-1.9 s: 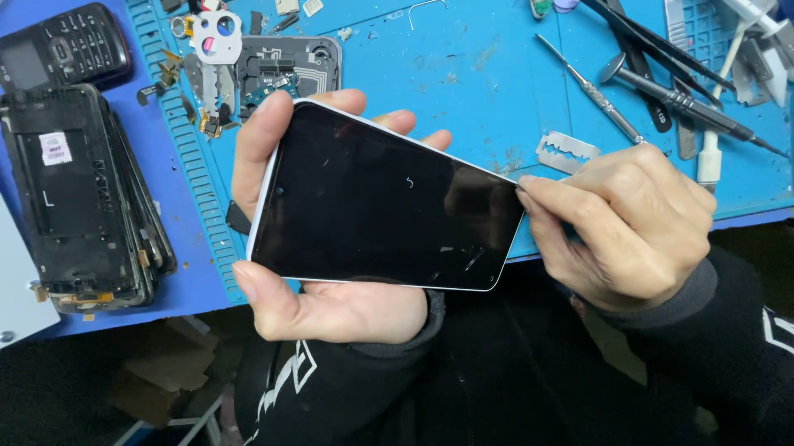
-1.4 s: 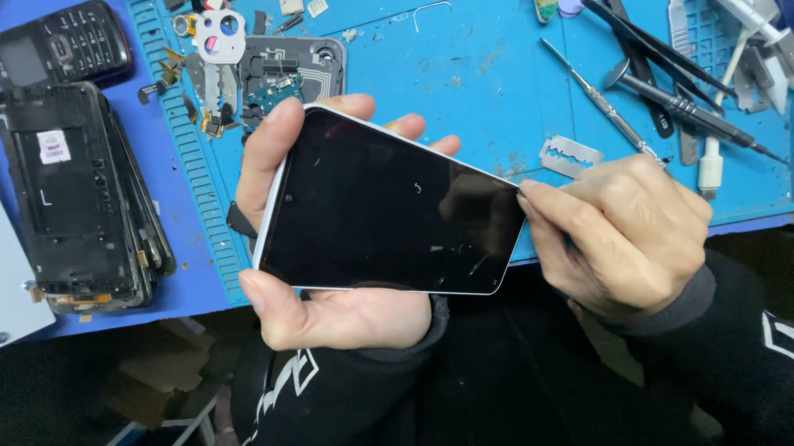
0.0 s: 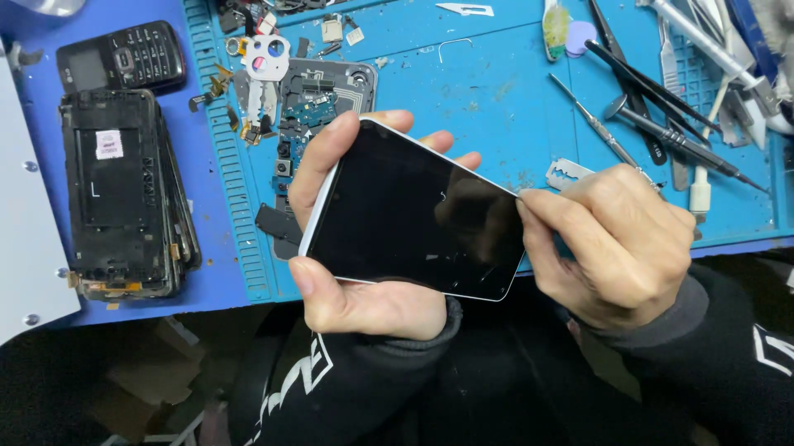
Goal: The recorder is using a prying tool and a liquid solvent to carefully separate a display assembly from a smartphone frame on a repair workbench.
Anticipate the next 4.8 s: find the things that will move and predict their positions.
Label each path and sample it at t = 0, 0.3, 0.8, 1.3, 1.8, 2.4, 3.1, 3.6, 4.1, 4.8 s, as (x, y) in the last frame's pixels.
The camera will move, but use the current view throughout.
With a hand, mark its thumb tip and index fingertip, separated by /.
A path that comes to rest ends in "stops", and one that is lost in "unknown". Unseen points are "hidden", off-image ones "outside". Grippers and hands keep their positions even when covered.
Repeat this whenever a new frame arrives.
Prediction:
white-framed smartphone with black screen: (414, 214) (435, 219) (435, 206) (438, 190) (429, 187) (426, 188) (430, 190) (432, 191) (431, 191) (429, 200)
small black prying tool: hidden hidden (637, 192) hidden hidden hidden (613, 224) (593, 230) (582, 232) (581, 232)
left hand: (280, 263)/(345, 133) (292, 267)/(361, 148) (288, 211)/(314, 122) (317, 224)/(338, 122) (299, 222)/(337, 124) (297, 226)/(339, 124) (311, 235)/(347, 136) (302, 234)/(352, 135) (302, 234)/(353, 137) (295, 255)/(359, 143)
right hand: (532, 212)/(531, 195) (608, 195)/(617, 181) (631, 201)/(634, 151) (587, 190)/(593, 171) (553, 187)/(560, 176) (550, 197)/(551, 180) (555, 188)/(559, 182) (548, 193)/(553, 185) stops

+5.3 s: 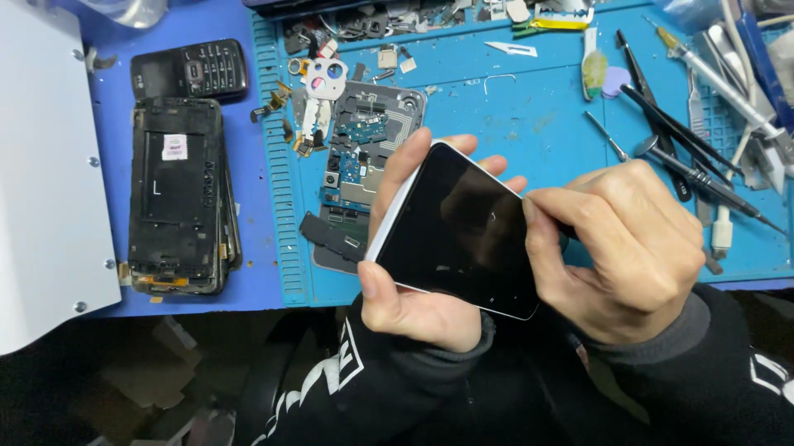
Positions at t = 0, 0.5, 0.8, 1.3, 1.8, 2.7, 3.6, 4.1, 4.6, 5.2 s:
white-framed smartphone with black screen: (459, 232) (469, 273) (474, 275) (494, 271) (491, 385) (512, 388) (522, 392) stops
small black prying tool: (569, 233) hidden hidden hidden (661, 262) (613, 287) hidden hidden (544, 294) (528, 294)
left hand: (347, 264)/(424, 143) (382, 300)/(460, 167) (367, 281)/(452, 149) (419, 358)/(497, 134) (435, 314)/(557, 346) (449, 333)/(550, 374) (463, 332)/(555, 366) (463, 329)/(556, 380) (463, 325)/(556, 369) (467, 331)/(554, 376)
right hand: (541, 202)/(540, 198) (501, 192)/(506, 192) (524, 187)/(530, 182) (648, 216)/(634, 196) (646, 264)/(639, 231) (624, 299)/(616, 281) (547, 324)/(510, 289) (529, 300)/(511, 285) (513, 297)/(501, 285) (495, 292)/(488, 284)

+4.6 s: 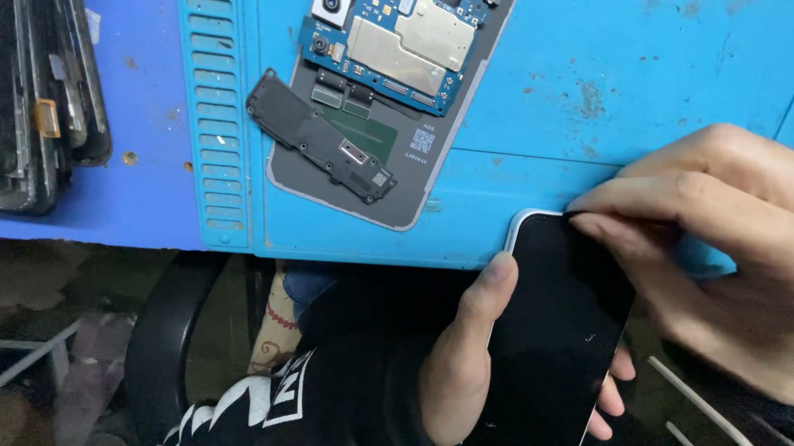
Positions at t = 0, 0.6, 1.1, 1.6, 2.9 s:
small black prying tool: (658, 228) (650, 225) (644, 200) hidden hidden
left hand: (486, 257)/(599, 321) (484, 263)/(598, 330) (489, 262)/(599, 313) (476, 255)/(597, 311) (493, 241)/(606, 297)
right hand: (590, 227)/(586, 206) (576, 217)/(579, 203) (653, 214)/(651, 198) (601, 234)/(601, 207) (615, 228)/(614, 198)

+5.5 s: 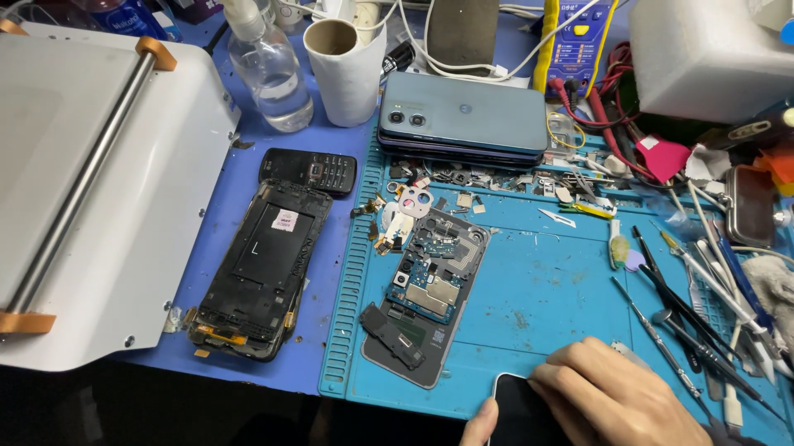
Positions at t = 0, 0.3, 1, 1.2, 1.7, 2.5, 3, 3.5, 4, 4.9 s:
small black prying tool: hidden hidden (538, 401) (532, 402) (529, 397) (531, 400) (576, 394) hidden hidden hidden
right hand: (548, 399)/(542, 372) (556, 423)/(545, 396) (554, 410)/(543, 387) (552, 412)/(537, 390) (559, 417)/(531, 390) (549, 407)/(534, 391) (595, 406)/(581, 385) (551, 416)/(538, 396) (545, 414)/(534, 399) (537, 402)/(524, 389)

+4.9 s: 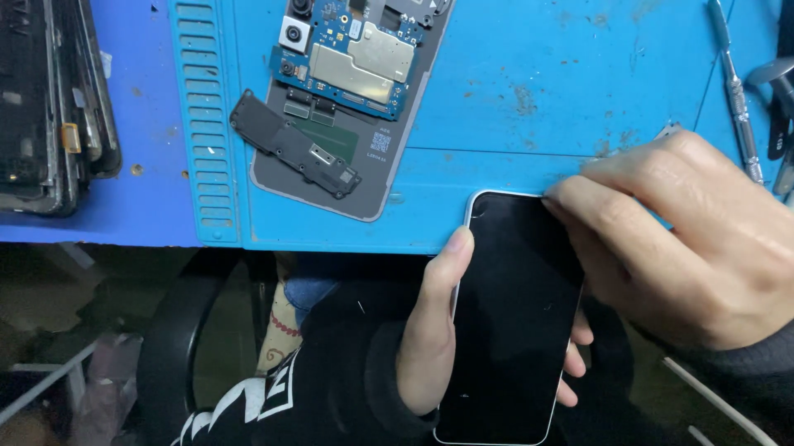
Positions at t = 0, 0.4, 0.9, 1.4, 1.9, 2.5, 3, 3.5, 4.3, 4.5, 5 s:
right hand: (569, 200)/(559, 185) (591, 210)/(570, 186) (597, 215)/(575, 192) (594, 216)/(581, 191) (536, 209)/(529, 188) (523, 205)/(515, 186) (533, 210)/(519, 180) (515, 206)/(493, 183) (540, 211)/(516, 188) (527, 208)/(507, 186) (522, 206)/(498, 184)

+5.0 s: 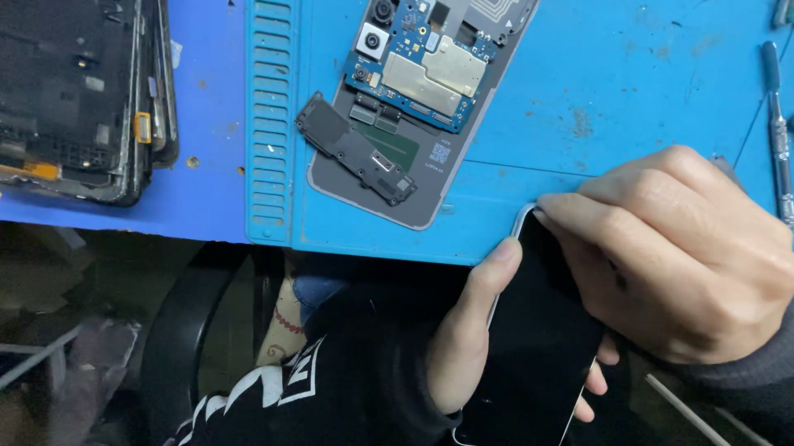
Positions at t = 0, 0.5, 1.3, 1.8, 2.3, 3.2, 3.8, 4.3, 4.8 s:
left hand: (501, 234)/(599, 317) (496, 236)/(593, 316) (503, 225)/(596, 283) (504, 227)/(598, 300) (502, 234)/(596, 311) (497, 234)/(599, 310) (501, 229)/(594, 297) (507, 223)/(598, 304) (503, 228)/(598, 310)
right hand: (569, 217)/(555, 194) (614, 222)/(609, 186) (603, 225)/(595, 197) (590, 229)/(583, 193) (586, 219)/(588, 193) (638, 226)/(643, 178) (604, 217)/(597, 195) (594, 224)/(584, 195) (582, 218)/(581, 197)

